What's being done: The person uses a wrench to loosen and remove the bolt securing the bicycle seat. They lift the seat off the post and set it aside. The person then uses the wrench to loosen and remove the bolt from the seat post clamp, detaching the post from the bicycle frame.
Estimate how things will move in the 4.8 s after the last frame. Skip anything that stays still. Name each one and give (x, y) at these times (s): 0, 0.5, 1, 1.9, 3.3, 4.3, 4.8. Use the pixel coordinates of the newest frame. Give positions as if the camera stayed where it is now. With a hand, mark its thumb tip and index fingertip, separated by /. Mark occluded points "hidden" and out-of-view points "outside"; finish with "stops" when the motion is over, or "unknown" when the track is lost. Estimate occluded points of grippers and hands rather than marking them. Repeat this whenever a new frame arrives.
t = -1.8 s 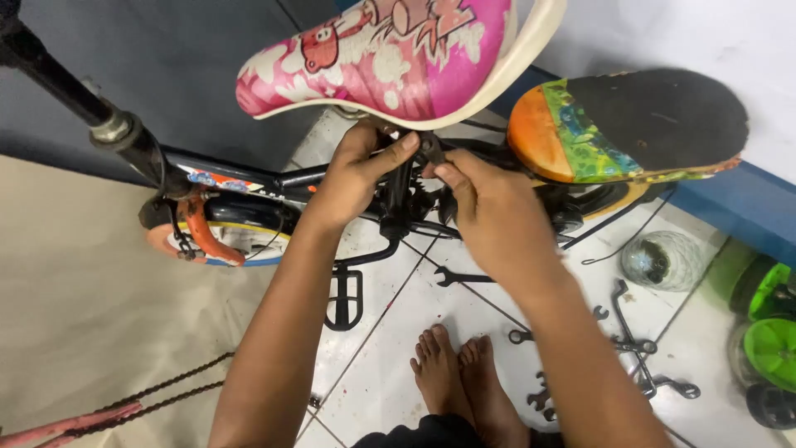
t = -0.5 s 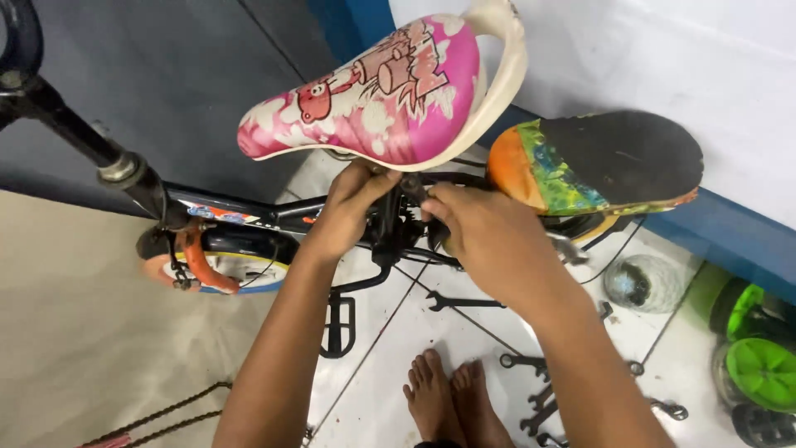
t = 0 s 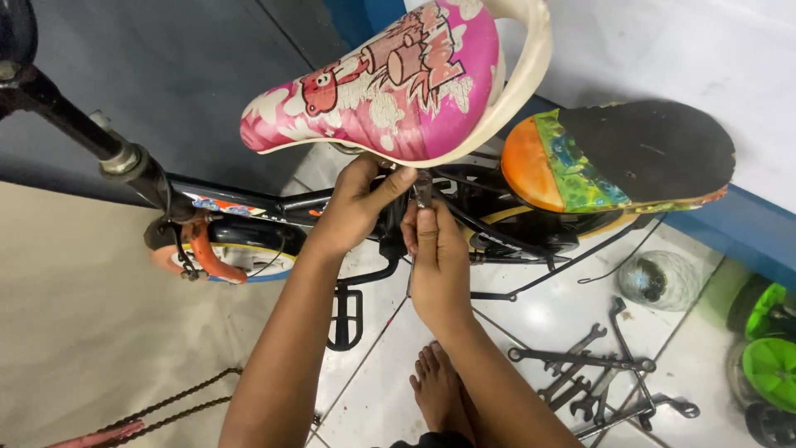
silver offset ring wrench: (425, 236) (485, 221) (434, 239) (497, 220) (453, 233) (451, 231) (430, 229)
left hand: (400, 178)/(402, 174) (416, 161)/(422, 160) (407, 168)/(412, 162) (401, 163)/(408, 146) (393, 165)/(400, 136) (405, 166)/(410, 148) (401, 165)/(389, 122)
right hand: (428, 208)/(406, 226) (421, 196)/(425, 214) (433, 205)/(413, 227) (457, 208)/(447, 209) (445, 206)/(423, 213) (437, 205)/(419, 217) (423, 195)/(399, 207)

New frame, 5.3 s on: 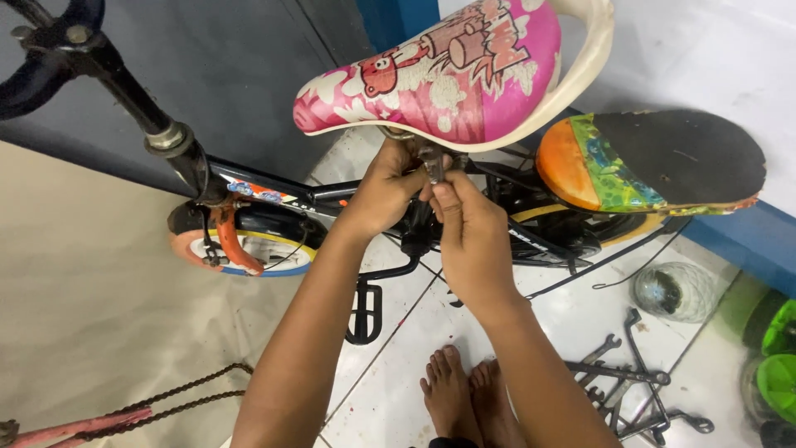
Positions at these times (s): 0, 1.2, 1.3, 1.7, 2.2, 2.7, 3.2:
silver offset ring wrench: (448, 218) (460, 227) (476, 234) (580, 374) (636, 414) (635, 404) (639, 406)
left hand: (434, 171)/(437, 139) (437, 166)/(437, 131) (441, 161)/(432, 118) (431, 157)/(413, 145) (470, 386)/(456, 353) (473, 385)/(454, 356) (493, 364)/(477, 364)
right hand: (446, 180)/(424, 199) (462, 181)/(437, 203) (485, 200)/(452, 221) (594, 350)/(567, 357) (697, 412)/(677, 400) (695, 412)/(677, 401) (703, 420)/(686, 410)

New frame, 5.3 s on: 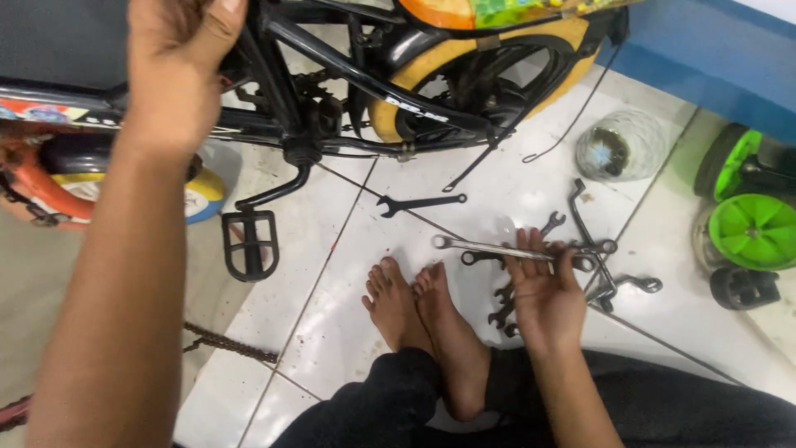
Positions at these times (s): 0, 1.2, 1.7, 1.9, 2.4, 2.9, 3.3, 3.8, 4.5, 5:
silver offset ring wrench: (510, 251) (526, 246) (512, 249) (501, 249) (559, 276) (566, 264) (529, 258) (403, 102) (390, 116) (342, 83)
right hand: (570, 253)/(556, 250) (564, 266)/(546, 247) (557, 267)/(543, 257) (555, 268)/(544, 260) (624, 280)/(603, 275) (634, 269)/(601, 272) (577, 263)/(569, 269) (486, 118)/(451, 147) (456, 138)/(433, 162) (416, 115)/(385, 115)

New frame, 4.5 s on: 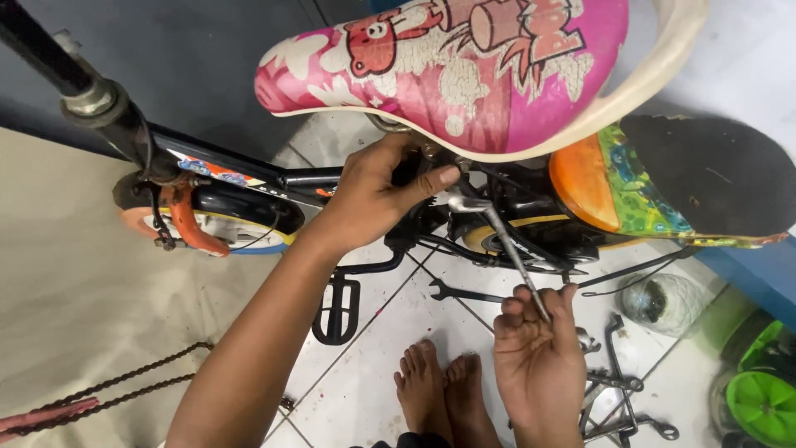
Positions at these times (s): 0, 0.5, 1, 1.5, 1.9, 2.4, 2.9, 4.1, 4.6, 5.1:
silver offset ring wrench: (514, 255) (505, 240) (498, 222) (499, 220) (511, 216) (521, 220) (531, 201) (488, 217) (471, 214) (450, 242)
left hand: (448, 172)/(439, 144) (406, 174)/(411, 120) (419, 157)/(415, 94) (420, 150)/(419, 102) (430, 144)/(429, 97) (433, 142)/(432, 85) (432, 131)/(421, 82) (421, 111)/(419, 76) (420, 115)/(421, 79) (407, 93)/(407, 42)
right hand: (570, 292)/(550, 309) (568, 288)/(536, 275) (555, 270)/(532, 239) (569, 254)/(535, 237) (538, 231)/(526, 249) (518, 213)/(512, 265) (526, 200)/(542, 237) (490, 225)/(480, 234) (478, 210)/(459, 231) (468, 245)/(449, 263)

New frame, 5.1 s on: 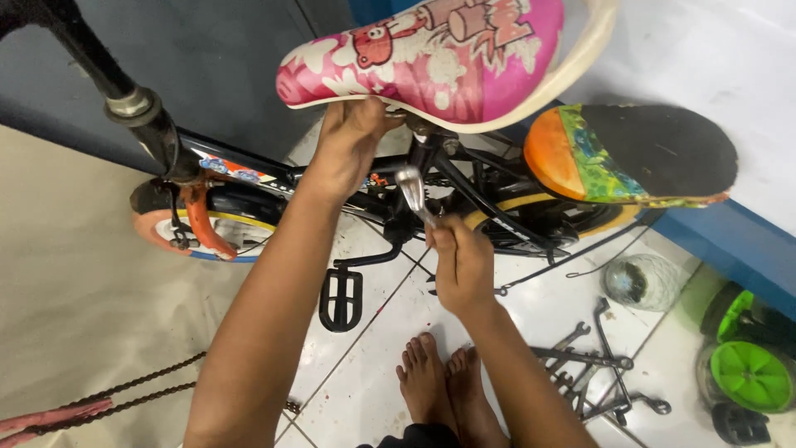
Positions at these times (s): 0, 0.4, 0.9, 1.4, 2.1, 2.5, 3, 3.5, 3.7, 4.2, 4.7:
pink cartoon bicycle seat: (438, 60) (437, 61) (437, 62) (430, 52) (429, 43) (422, 36) (428, 37) (416, 36) (441, 50) (424, 51) (445, 41)
silver offset ring wrench: (432, 227) (500, 185) (502, 169) (494, 165) (486, 173) (483, 169) (491, 160) (481, 164) (483, 164) (474, 170) (484, 176)
left hand: (386, 96)/(385, 57) (424, 83)/(392, 17) (415, 73)/(403, 12) (396, 60)/(403, 7) (401, 51)/(385, 1) (395, 24)/outside (404, 9)/outside (382, 17)/(365, 7) (383, 4)/(386, 5) (358, 9)/(357, 15) outside
right hand: (447, 227)/(432, 246) (503, 198)/(485, 182) (502, 171)/(489, 159) (494, 176)/(483, 164) (490, 187)/(481, 166) (487, 192)/(480, 165) (488, 171)/(481, 166) (477, 175)/(472, 170) (483, 182)/(476, 174) (472, 184)/(472, 176) (476, 184)/(477, 176)

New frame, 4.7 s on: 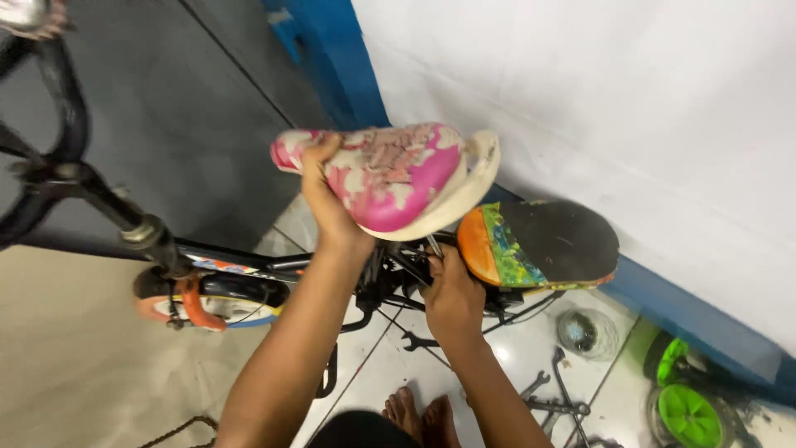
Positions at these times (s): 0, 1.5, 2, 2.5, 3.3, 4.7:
pink cartoon bicycle seat: (388, 174) (373, 165) (381, 163) (386, 152) (397, 145) (369, 93)
silver offset ring wrench: (438, 253) (437, 248) (442, 247) (440, 238) (435, 231) (432, 227)
left hand: (346, 138)/(349, 128) (338, 166)/(325, 165) (337, 163)/(343, 170) (336, 140)/(330, 137) (333, 103)/(364, 109) (255, 87)/(272, 72)
right hand: (431, 260)/(432, 252) (435, 250)/(433, 258) (443, 251)/(434, 252) (437, 244)/(429, 250) stops

